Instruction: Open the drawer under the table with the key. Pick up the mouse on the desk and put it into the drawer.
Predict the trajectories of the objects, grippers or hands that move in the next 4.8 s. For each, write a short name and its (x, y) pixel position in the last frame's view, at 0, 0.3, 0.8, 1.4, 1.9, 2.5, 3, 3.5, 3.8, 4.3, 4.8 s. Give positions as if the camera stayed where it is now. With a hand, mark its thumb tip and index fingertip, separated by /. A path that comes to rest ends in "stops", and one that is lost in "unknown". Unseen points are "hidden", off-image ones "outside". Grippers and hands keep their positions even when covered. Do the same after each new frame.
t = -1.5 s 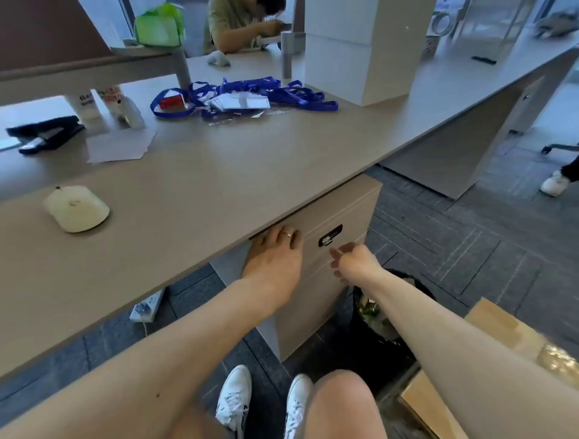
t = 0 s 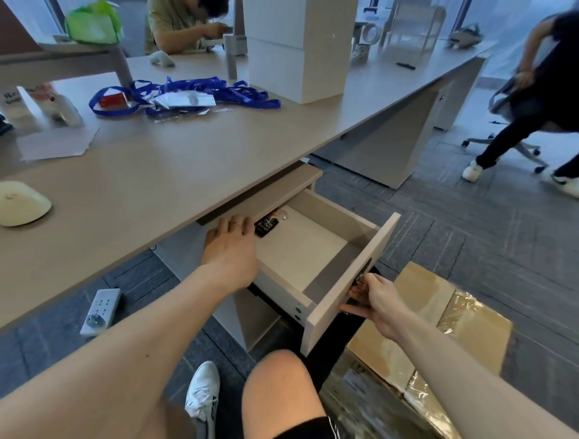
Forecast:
white computer mouse: (20, 203) (20, 203) (20, 203) (20, 203) (20, 203) outside (193, 168) (343, 194) (321, 220) (297, 238) (254, 216)
left hand: (246, 258)/(246, 215) (268, 258)/(248, 213) (268, 263)/(251, 225) outside outside outside (138, 242)/(124, 219) (285, 244)/(268, 208) (285, 251)/(266, 205) (279, 245)/(264, 207) (285, 251)/(262, 206)
right hand: (362, 279)/(350, 279) (366, 281)/(354, 281) (378, 269)/(377, 280) (132, 202)/(149, 182) outside/(17, 162) outside (203, 181)/(201, 154) (342, 207)/(346, 178) (321, 234)/(329, 206) (315, 258)/(307, 233) (317, 226)/(329, 190)

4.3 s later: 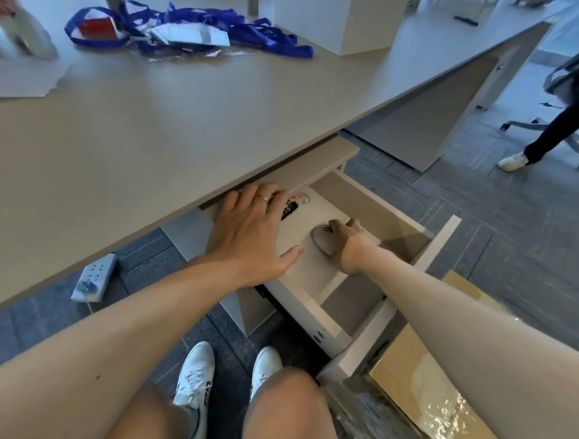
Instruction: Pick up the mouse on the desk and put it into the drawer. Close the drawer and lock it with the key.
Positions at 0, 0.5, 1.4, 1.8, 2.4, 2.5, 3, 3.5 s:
white computer mouse: (327, 241) (281, 225) (281, 225) (281, 225) hidden hidden hidden hidden
light wooden drawer: (357, 276) (357, 276) (327, 247) (312, 220) (296, 205) stops
small drawer key: (406, 303) (406, 303) (406, 303) (406, 303) (294, 215) stops
left hand: (302, 246)/(285, 192) (310, 257)/(283, 190) (334, 277)/(268, 203) (284, 250)/(267, 206) (240, 233)/(262, 199) (240, 229)/(261, 197) (233, 230)/(260, 199) (248, 221)/(255, 163)
right hand: (339, 257)/(330, 225) (351, 224)/(373, 177) (367, 225)/(389, 217) (333, 201)/(347, 195) (303, 193)/(311, 184) (303, 194)/(312, 182) (308, 206)/(316, 183) (338, 150)/(372, 71)

